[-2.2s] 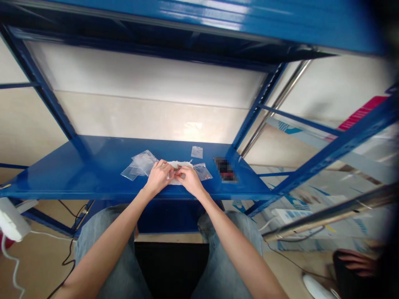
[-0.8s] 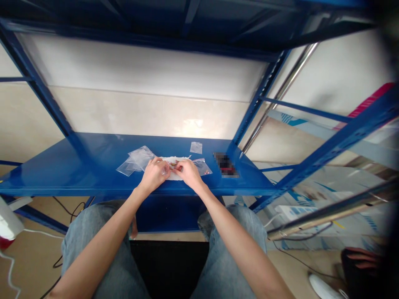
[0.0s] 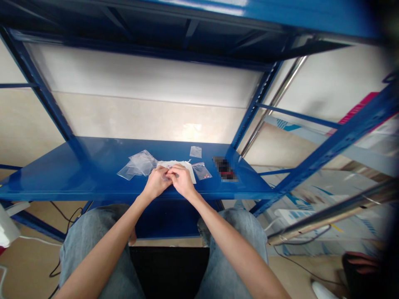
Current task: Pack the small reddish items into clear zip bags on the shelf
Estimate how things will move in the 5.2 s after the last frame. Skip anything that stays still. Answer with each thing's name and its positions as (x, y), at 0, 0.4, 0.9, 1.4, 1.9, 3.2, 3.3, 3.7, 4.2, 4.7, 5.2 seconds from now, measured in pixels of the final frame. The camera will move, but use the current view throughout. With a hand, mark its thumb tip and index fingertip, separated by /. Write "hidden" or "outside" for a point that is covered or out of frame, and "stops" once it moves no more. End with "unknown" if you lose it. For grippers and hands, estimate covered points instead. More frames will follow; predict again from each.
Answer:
clear zip bag: (168, 177) (166, 176) (166, 176) (167, 177) (166, 178) (168, 179) (170, 179) (168, 179) (168, 180) (171, 186) (174, 181)
left hand: (171, 177)/(171, 178) (170, 173)/(171, 175) (171, 177)/(172, 177) (172, 177)/(173, 178) (170, 177)/(172, 176) (170, 169)/(172, 170) (173, 171)/(172, 173) (170, 166)/(172, 169) (173, 170)/(171, 174) (184, 185)/(179, 194) (180, 185)/(181, 183)
right hand: (167, 173)/(167, 179) (175, 169)/(176, 173) (175, 173)/(176, 176) (169, 173)/(170, 175) (167, 175)/(168, 176) (180, 169)/(177, 171) (181, 166)/(178, 168) (178, 171)/(175, 172) stops

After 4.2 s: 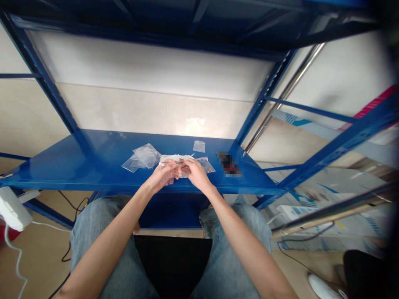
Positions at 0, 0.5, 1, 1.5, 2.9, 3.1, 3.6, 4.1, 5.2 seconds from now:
clear zip bag: (173, 174) (176, 179) (178, 174) (179, 175) (212, 164) (207, 165) (210, 167) stops
clear zip bag: hidden hidden hidden hidden (150, 154) (149, 154) (174, 159) (179, 170) (167, 170)
left hand: (177, 164)/(176, 167) (188, 178)/(183, 187) (184, 178)/(185, 176) (177, 160)/(177, 168) (150, 152)/(148, 149) (151, 160)/(143, 149) (167, 159)/(167, 160) (184, 174)/(188, 161) (166, 167)/(166, 168)
right hand: (183, 167)/(180, 169) (181, 166)/(181, 166) (182, 165)/(181, 168) (184, 163)/(187, 156) (217, 148)/(213, 155) (210, 152)/(208, 154) (187, 163)/(186, 154) (182, 170)/(178, 169) (185, 167)/(180, 166)

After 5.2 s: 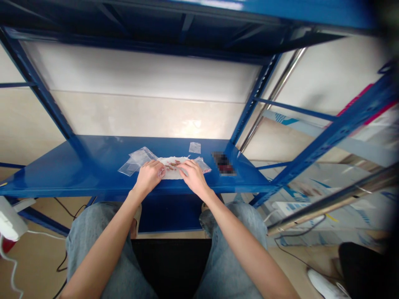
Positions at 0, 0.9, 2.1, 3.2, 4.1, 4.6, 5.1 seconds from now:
clear zip bag: (163, 172) (167, 174) (163, 170) (163, 170) (166, 170) (175, 168) (177, 168)
left hand: (162, 169)/(162, 170) (171, 173)/(172, 172) (171, 170)/(169, 171) (170, 170)/(170, 169) (169, 173)/(171, 171) (179, 171)/(181, 175) (181, 180)/(186, 173)
right hand: (181, 169)/(175, 168) (167, 171)/(167, 170) (172, 160)/(172, 161) (170, 166)/(171, 166) (167, 171)/(165, 171) (181, 163)/(181, 163) (185, 160)/(186, 153)

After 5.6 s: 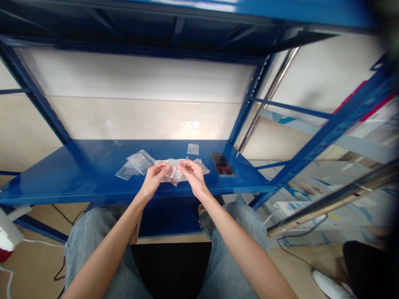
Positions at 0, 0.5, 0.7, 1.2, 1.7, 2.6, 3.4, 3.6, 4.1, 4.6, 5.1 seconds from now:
clear zip bag: (175, 174) (177, 174) (175, 176) (174, 180) (174, 182) hidden (201, 170) stops
clear zip bag: hidden hidden hidden hidden hidden (143, 161) (163, 163) (172, 165) (173, 172) (169, 174) hidden
left hand: (171, 166)/(172, 170) (171, 167)/(172, 171) (168, 165)/(169, 170) (172, 168)/(173, 174) (173, 169)/(174, 175) (147, 169)/(142, 159) (156, 158)/(155, 161) (167, 168)/(163, 154) (171, 176)/(176, 159) (169, 175)/(173, 164) (170, 176)/(173, 171)
right hand: (178, 165)/(178, 166) (181, 162)/(182, 169) (179, 164)/(178, 171) (175, 167)/(176, 174) (173, 168)/(175, 174) unknown

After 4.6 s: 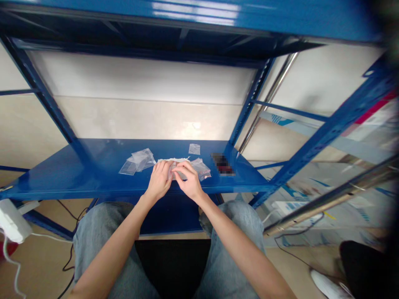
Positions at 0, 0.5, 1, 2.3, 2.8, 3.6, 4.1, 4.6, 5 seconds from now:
clear zip bag: (172, 172) hidden hidden (164, 173) stops
left hand: (172, 173)/(176, 163) (173, 174)/(176, 169) (171, 173)/(175, 171) (165, 171)/(167, 170) (164, 172)/(168, 171) (163, 173)/(167, 171) (164, 172)/(165, 174) (163, 172)/(167, 171) (165, 172)/(168, 172)
right hand: (176, 172)/(171, 172) (176, 178)/(167, 180) (174, 178)/(166, 182) (170, 169)/(168, 171) (164, 167)/(164, 170) (169, 168)/(168, 170) (164, 171)/(164, 171) (172, 168)/(173, 170) (168, 170)/(168, 171)

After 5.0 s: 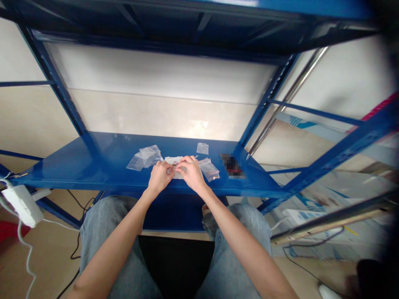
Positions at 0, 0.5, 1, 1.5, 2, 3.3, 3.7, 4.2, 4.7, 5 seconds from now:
clear zip bag: (170, 171) (172, 170) (184, 171) (180, 176) (182, 175) (182, 178) (182, 178) (212, 165) stops
left hand: (172, 170)/(174, 170) (177, 170)/(181, 165) (188, 174)/(189, 174) (178, 164)/(178, 168) (177, 164)/(177, 167) (182, 167)/(180, 172) (182, 168)/(180, 171) (151, 152)/(155, 154) (152, 151)/(149, 142) (153, 151)/(151, 141)
right hand: (175, 168)/(175, 170) (180, 170)/(174, 170) (192, 161)/(193, 157) (185, 167)/(185, 171) (188, 166)/(187, 169) (184, 167)/(184, 172) (184, 167)/(186, 174) (221, 151)/(215, 156) (216, 158)/(220, 150) (211, 159)/(213, 148)

